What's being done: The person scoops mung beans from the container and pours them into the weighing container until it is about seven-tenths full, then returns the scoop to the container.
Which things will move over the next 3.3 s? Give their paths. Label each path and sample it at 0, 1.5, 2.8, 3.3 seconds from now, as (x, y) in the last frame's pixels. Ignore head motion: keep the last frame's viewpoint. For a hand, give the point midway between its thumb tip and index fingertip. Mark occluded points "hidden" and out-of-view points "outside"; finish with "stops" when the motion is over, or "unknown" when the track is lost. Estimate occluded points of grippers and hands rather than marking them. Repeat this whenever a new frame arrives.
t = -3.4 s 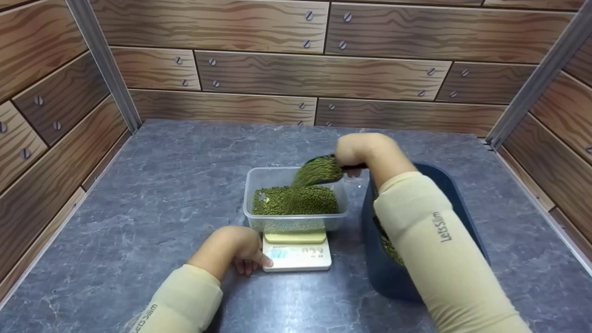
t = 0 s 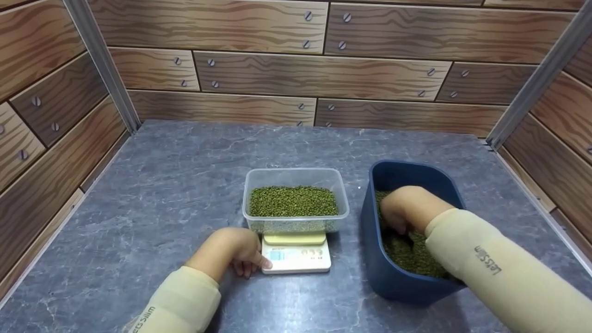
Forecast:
black plastic scoop: (401, 244) (421, 208) (433, 184) (390, 172)
right hand: (410, 230) (445, 199) (458, 179) (412, 171)

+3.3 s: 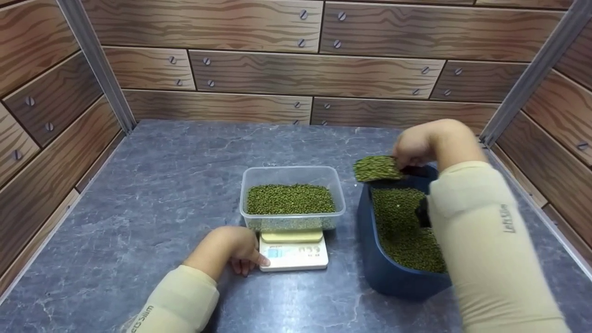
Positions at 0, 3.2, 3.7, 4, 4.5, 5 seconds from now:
black plastic scoop: (385, 169) hidden hidden (397, 246) (400, 235) (408, 218)

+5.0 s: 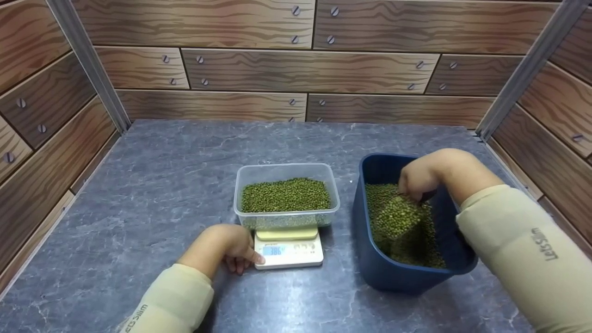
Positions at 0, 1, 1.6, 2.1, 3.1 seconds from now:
black plastic scoop: (402, 214) hidden (418, 183) (385, 168) (316, 166)

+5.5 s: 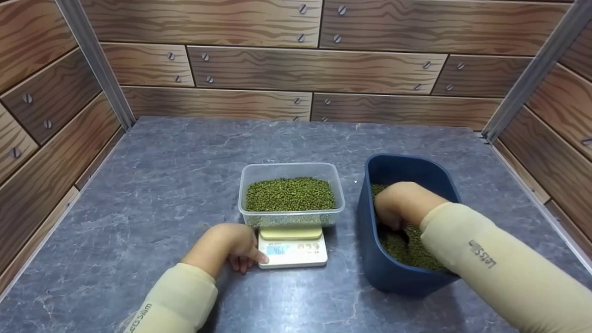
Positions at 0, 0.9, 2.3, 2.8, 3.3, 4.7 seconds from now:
black plastic scoop: (397, 240) (399, 228) hidden hidden (412, 175) (293, 167)
right hand: (404, 225) (418, 211) unknown

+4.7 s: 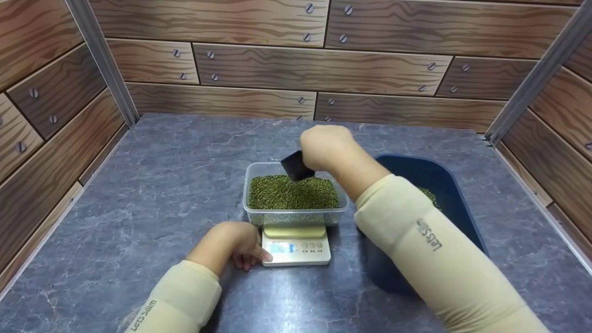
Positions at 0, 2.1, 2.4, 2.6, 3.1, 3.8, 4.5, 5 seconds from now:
black plastic scoop: (299, 166) hidden hidden (402, 241) (401, 245) (406, 228) (419, 207) (427, 192)

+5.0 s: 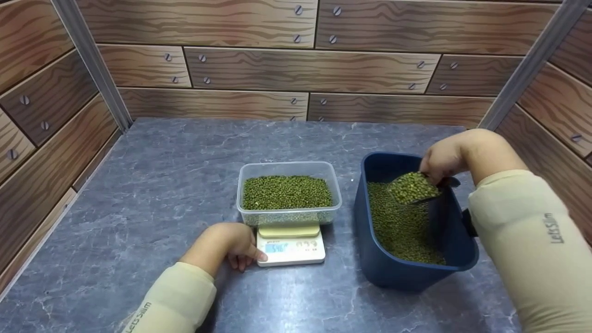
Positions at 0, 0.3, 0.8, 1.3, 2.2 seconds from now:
black plastic scoop: (417, 188) (417, 178) (400, 171) (384, 164) (339, 167)

